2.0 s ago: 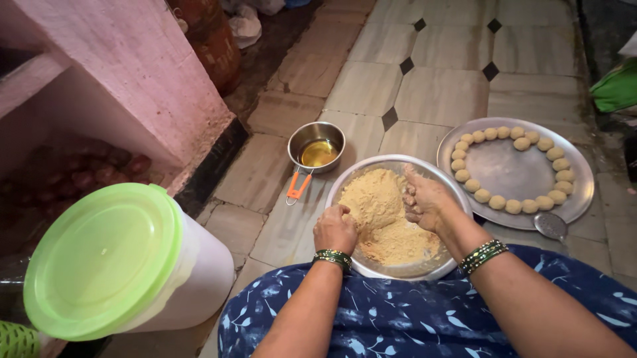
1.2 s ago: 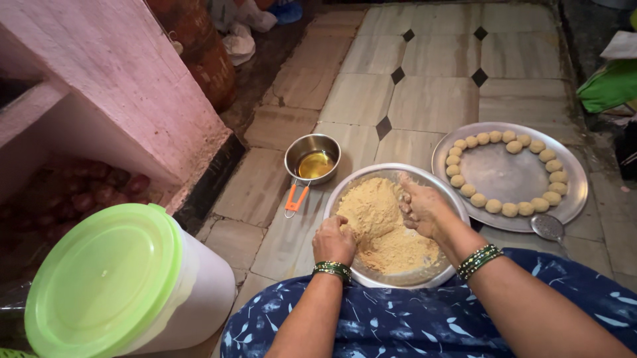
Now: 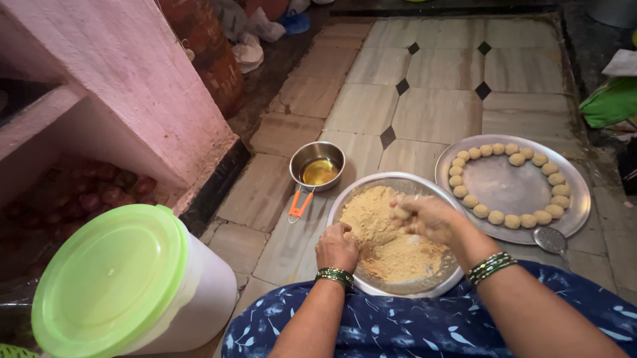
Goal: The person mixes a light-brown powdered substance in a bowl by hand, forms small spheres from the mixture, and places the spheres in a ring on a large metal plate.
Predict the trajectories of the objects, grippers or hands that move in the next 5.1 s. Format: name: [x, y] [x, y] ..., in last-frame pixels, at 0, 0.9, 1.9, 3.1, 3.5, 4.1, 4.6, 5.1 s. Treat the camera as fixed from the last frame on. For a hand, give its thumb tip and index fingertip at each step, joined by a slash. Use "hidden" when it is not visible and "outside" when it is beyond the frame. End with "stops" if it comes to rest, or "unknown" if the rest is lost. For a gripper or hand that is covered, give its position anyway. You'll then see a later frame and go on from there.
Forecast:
right hand: [400, 197]/[394, 205] [404, 187]/[395, 201] [414, 182]/[405, 201] [410, 181]/[411, 204] [413, 180]/[404, 201] [399, 198]/[389, 205] [409, 180]/[415, 205] [408, 181]/[397, 199]

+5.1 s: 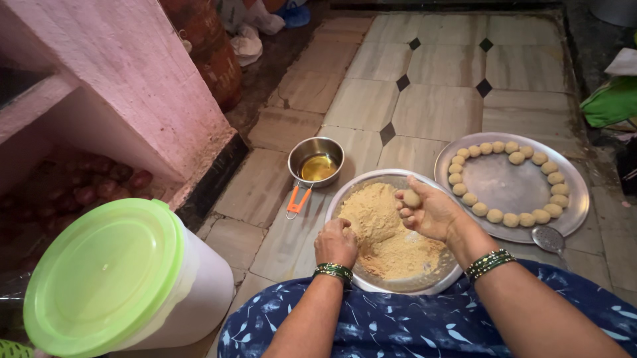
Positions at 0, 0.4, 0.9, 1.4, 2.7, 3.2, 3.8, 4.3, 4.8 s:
light-brown dough ball: [411, 199] [410, 202] [409, 206] hidden [411, 203] [395, 205] [451, 180] [481, 166] [505, 157]
left hand: [351, 232]/[347, 224] [352, 232]/[348, 224] [351, 233]/[347, 225] [350, 232]/[347, 225] [351, 231]/[347, 224] [350, 231]/[346, 223] [349, 227]/[348, 220] [346, 217]/[342, 207] [331, 218]/[324, 209]
right hand: [410, 176]/[399, 195] [404, 180]/[412, 204] [409, 176]/[399, 199] [396, 184]/[398, 207] [407, 173]/[407, 197] [397, 191]/[387, 198] [408, 178]/[410, 199] [492, 162]/[484, 165] [505, 170]/[498, 168]

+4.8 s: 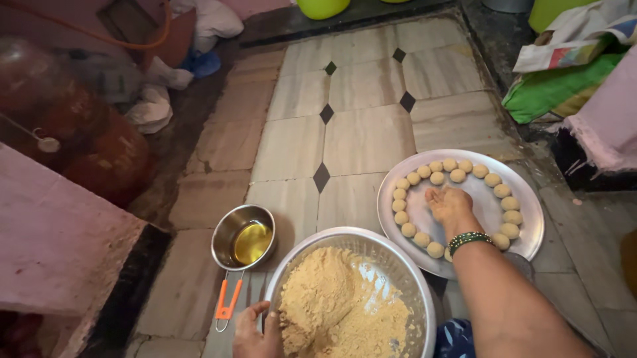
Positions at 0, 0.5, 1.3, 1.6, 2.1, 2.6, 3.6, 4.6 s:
left hand: [273, 316]/[264, 306] [273, 318]/[265, 308] [269, 328]/[263, 318] [275, 340]/[259, 326] [274, 347]/[273, 339] [277, 346]/[277, 338] [297, 334]/[281, 316] [295, 345]/[288, 329]
right hand: [448, 188]/[440, 186] [452, 185]/[452, 180] [415, 164]/[413, 169] [367, 273]/[367, 270] outside/[349, 357] outside [369, 299]/[363, 296] [361, 311]/[365, 309]

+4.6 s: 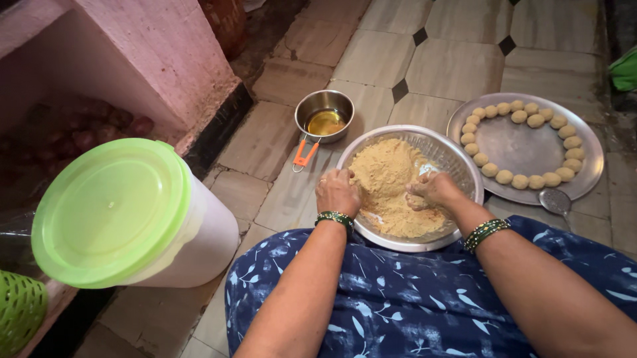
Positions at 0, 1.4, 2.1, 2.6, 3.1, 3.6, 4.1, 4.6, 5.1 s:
left hand: [354, 187]/[351, 174] [355, 187]/[352, 176] [356, 187]/[351, 177] [356, 188]/[351, 177] [353, 186]/[348, 177] [339, 188]/[335, 181] [343, 188]/[338, 181] stops
right hand: [407, 189]/[410, 190] [415, 184]/[409, 186] [410, 190]/[400, 187] [410, 191]/[410, 194] [409, 204]/[419, 201] [393, 216]/[389, 216] [400, 210]/[410, 201] [406, 211]/[408, 206] [391, 230]/[394, 227]

